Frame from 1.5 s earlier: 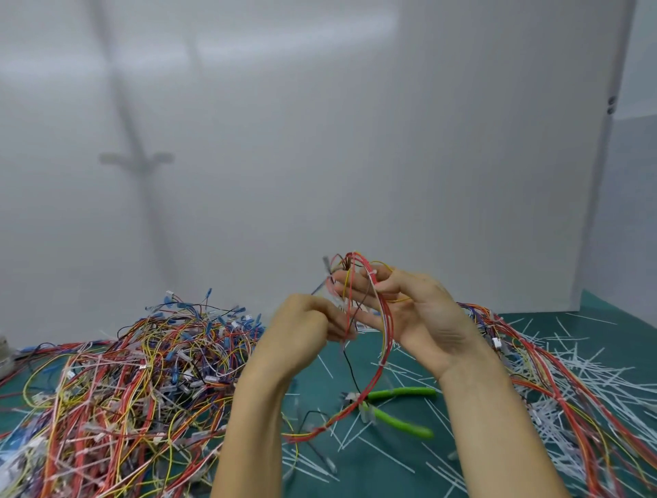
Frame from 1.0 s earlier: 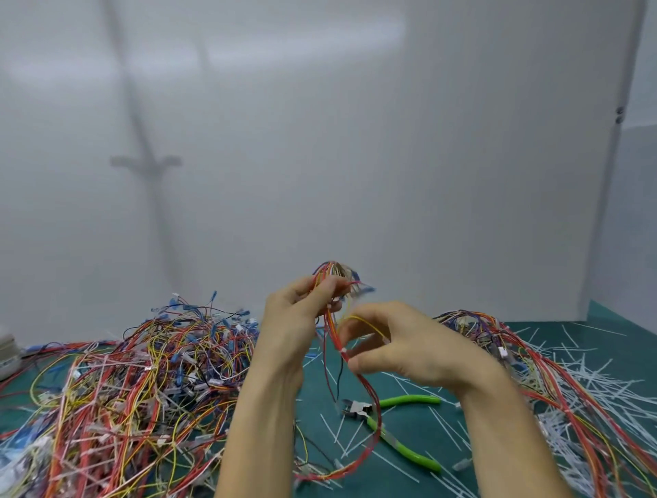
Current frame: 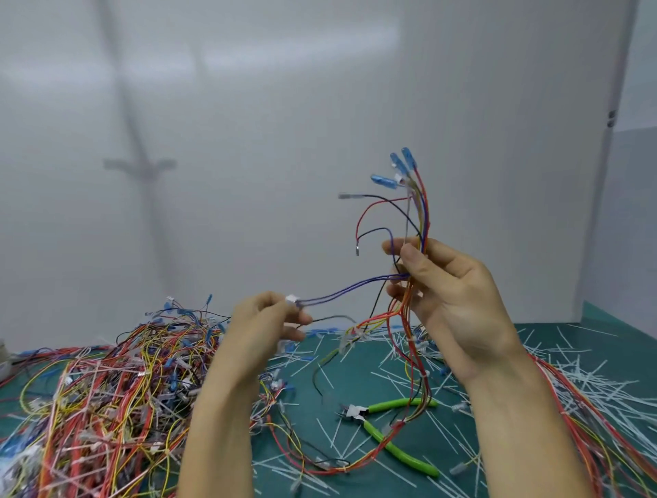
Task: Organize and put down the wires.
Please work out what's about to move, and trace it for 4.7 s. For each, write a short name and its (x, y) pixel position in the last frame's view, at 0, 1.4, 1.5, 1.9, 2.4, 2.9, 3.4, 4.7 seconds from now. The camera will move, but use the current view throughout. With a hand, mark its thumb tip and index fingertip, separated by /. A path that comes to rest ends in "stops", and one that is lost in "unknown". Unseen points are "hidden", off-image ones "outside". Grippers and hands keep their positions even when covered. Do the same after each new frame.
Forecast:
multicolored wire harness: (408, 329) (421, 326) (422, 327) (444, 323) (392, 313) (376, 319) (392, 309) (354, 309)
left hand: (296, 304)/(307, 306) (298, 282)/(307, 286) (303, 280)/(311, 286) (321, 306)/(328, 302) (300, 300)/(312, 267) (364, 328)/(356, 292) (368, 325)/(367, 325) (333, 277)/(330, 266)
right hand: (404, 252)/(387, 248) (409, 244)/(392, 234) (414, 239)/(393, 230) (443, 241)/(412, 226) (401, 255)/(392, 226) (387, 256)/(389, 225) (377, 259)/(402, 202) (370, 280)/(353, 278)

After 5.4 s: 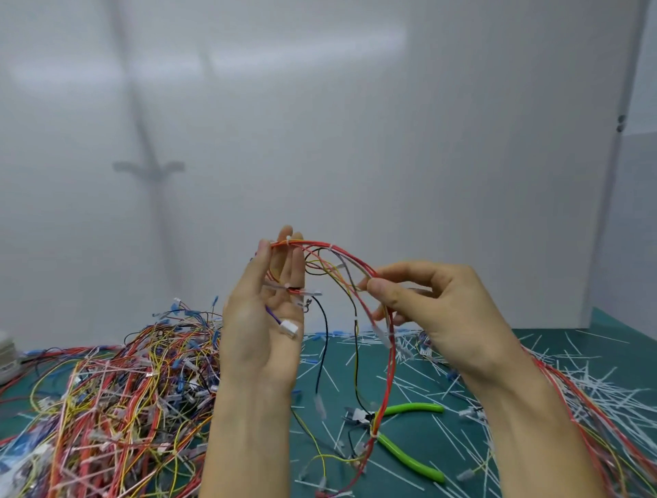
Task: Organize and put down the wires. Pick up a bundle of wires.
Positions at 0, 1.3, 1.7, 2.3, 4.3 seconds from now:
multicolored wire harness: (368, 271) (360, 237) (356, 271) (450, 232) (533, 381)
right hand: (367, 286)/(364, 285) (399, 292)/(390, 252) (372, 272)/(352, 269) (447, 237)/(431, 239) (370, 302)/(356, 301)

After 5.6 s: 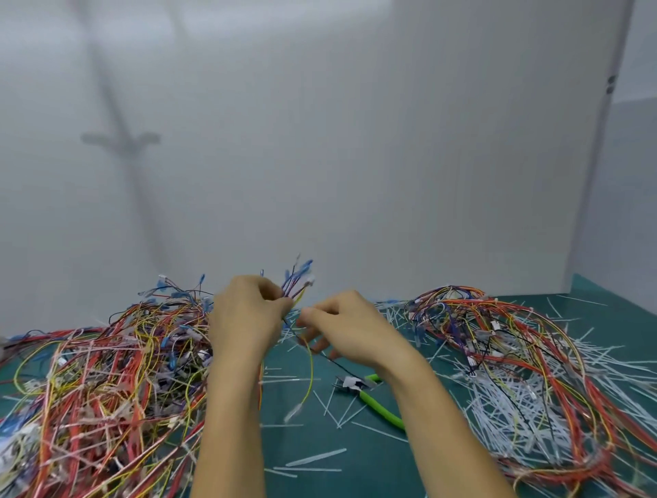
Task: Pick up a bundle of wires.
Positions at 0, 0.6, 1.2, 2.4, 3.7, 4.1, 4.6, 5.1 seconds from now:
multicolored wire harness with zip ties: (277, 323) (286, 340) (347, 340) (339, 329) (427, 287) (478, 310) (425, 301) (420, 299)
multicolored wire harness with zip ties: hidden (293, 350) (300, 371) (305, 345) (267, 379) (229, 392) hidden hidden
left hand: (293, 297)/(287, 302) (228, 254)/(235, 235) (286, 311)/(269, 312) (301, 275)/(306, 282) (327, 361)/(323, 341) (240, 385)/(247, 382) (297, 356)/(310, 353) (290, 329)/(283, 328)
right hand: (304, 312)/(301, 337) (322, 280)/(306, 295) (333, 283)/(325, 274) (325, 299)/(335, 295) (425, 212)/(421, 190) (480, 209)/(474, 188) (417, 221)/(409, 214) (411, 233)/(402, 220)

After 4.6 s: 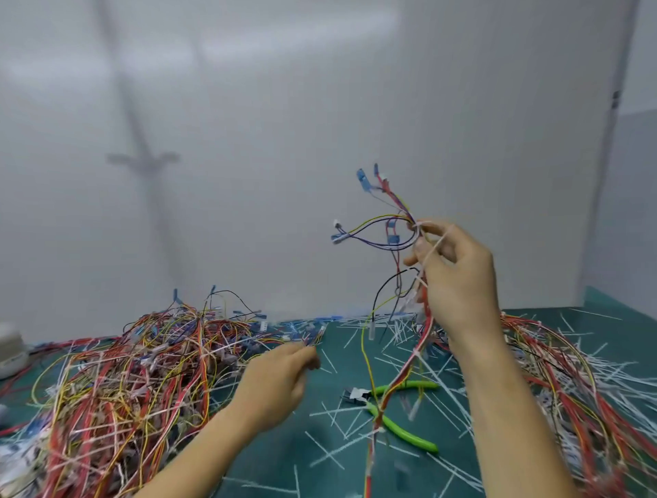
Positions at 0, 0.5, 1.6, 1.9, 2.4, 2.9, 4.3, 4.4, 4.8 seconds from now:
multicolored wire harness with zip ties: (427, 313) (423, 312) (383, 310) (385, 311) (355, 311) (348, 306) (385, 284) (392, 286) (387, 293)
left hand: (304, 366)/(318, 364) (298, 340)/(291, 338) (346, 256)/(348, 262) (353, 258)/(347, 284) (361, 267)/(345, 256) (342, 264)/(342, 254) (361, 280)/(368, 292) (380, 303)/(389, 314) (386, 323)/(389, 308)
right hand: (419, 236)/(411, 229) (413, 247)/(405, 235) (375, 264)/(371, 268) (371, 259)/(370, 261) (401, 245)/(352, 263) (372, 265)/(365, 268) (388, 249)/(380, 247) (398, 244)/(386, 242) (395, 248)/(376, 250)

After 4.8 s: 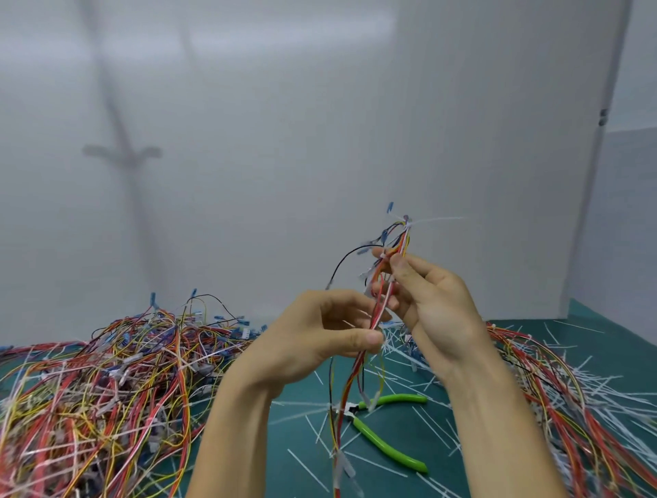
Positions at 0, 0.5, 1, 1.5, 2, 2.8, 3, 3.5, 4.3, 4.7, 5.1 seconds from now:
multicolored wire harness with zip ties: (381, 305) (321, 267) (299, 266) (286, 269) (303, 284) (294, 272) (309, 271) (273, 288) (366, 299) (366, 299) (359, 311)
multicolored wire harness with zip ties: hidden hidden hidden hidden hidden hidden hidden hidden (248, 402) (243, 399) (194, 382)
left hand: (379, 337)/(382, 321) (324, 277)/(334, 263) (303, 272)/(312, 254) (287, 269)/(298, 256) (291, 255)/(295, 240) (275, 255)/(255, 239) (252, 260)/(252, 253) (268, 269)/(286, 260) (303, 320)/(303, 333) (250, 363)/(255, 330) (171, 314)/(159, 287)
right hand: (390, 257)/(370, 259) (380, 294)/(381, 309) (346, 302)/(338, 306) (395, 258)/(386, 257) (340, 299)/(337, 313) (337, 337)/(333, 334) (336, 308)/(326, 312) (371, 285)/(346, 271) (355, 284)/(349, 298) (351, 282)/(346, 297) (342, 301)/(342, 315)

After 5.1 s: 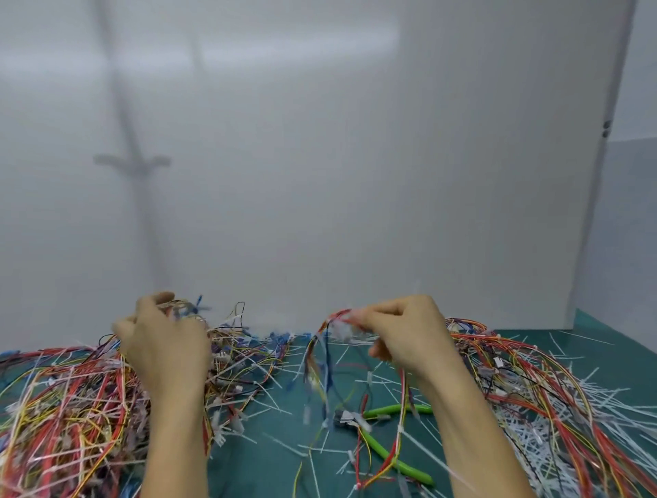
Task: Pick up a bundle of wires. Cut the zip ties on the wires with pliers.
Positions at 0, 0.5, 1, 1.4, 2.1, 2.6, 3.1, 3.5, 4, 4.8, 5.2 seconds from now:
multicolored wire harness with zip ties: (364, 320) (388, 293) (330, 317) (343, 312) (403, 274) (404, 272) (339, 305) (300, 326) (306, 320) (323, 318) (333, 309)
green-handled cutting pliers: (381, 433) (381, 433) (381, 433) (381, 433) (381, 433) (381, 433) (381, 433) (381, 433) (375, 436) (413, 267) (399, 307)
left hand: (179, 322)/(167, 295) (266, 276)/(282, 292) (304, 267)/(320, 253) (309, 254)/(323, 238) (353, 351)/(335, 365) (324, 330)/(331, 319) (297, 257)/(321, 280) (285, 277)/(290, 265) (286, 269)/(284, 267) (303, 271)/(311, 266) (325, 272)/(327, 270)
right hand: (347, 310)/(348, 324) (379, 288)/(368, 274) (333, 361)/(330, 356) (340, 354)/(334, 348) (404, 252)/(390, 251) (400, 254)/(386, 251) (337, 325)/(331, 316) (336, 329)/(333, 322) (390, 412)/(380, 404) (424, 254)/(416, 268) (376, 283)/(370, 288)

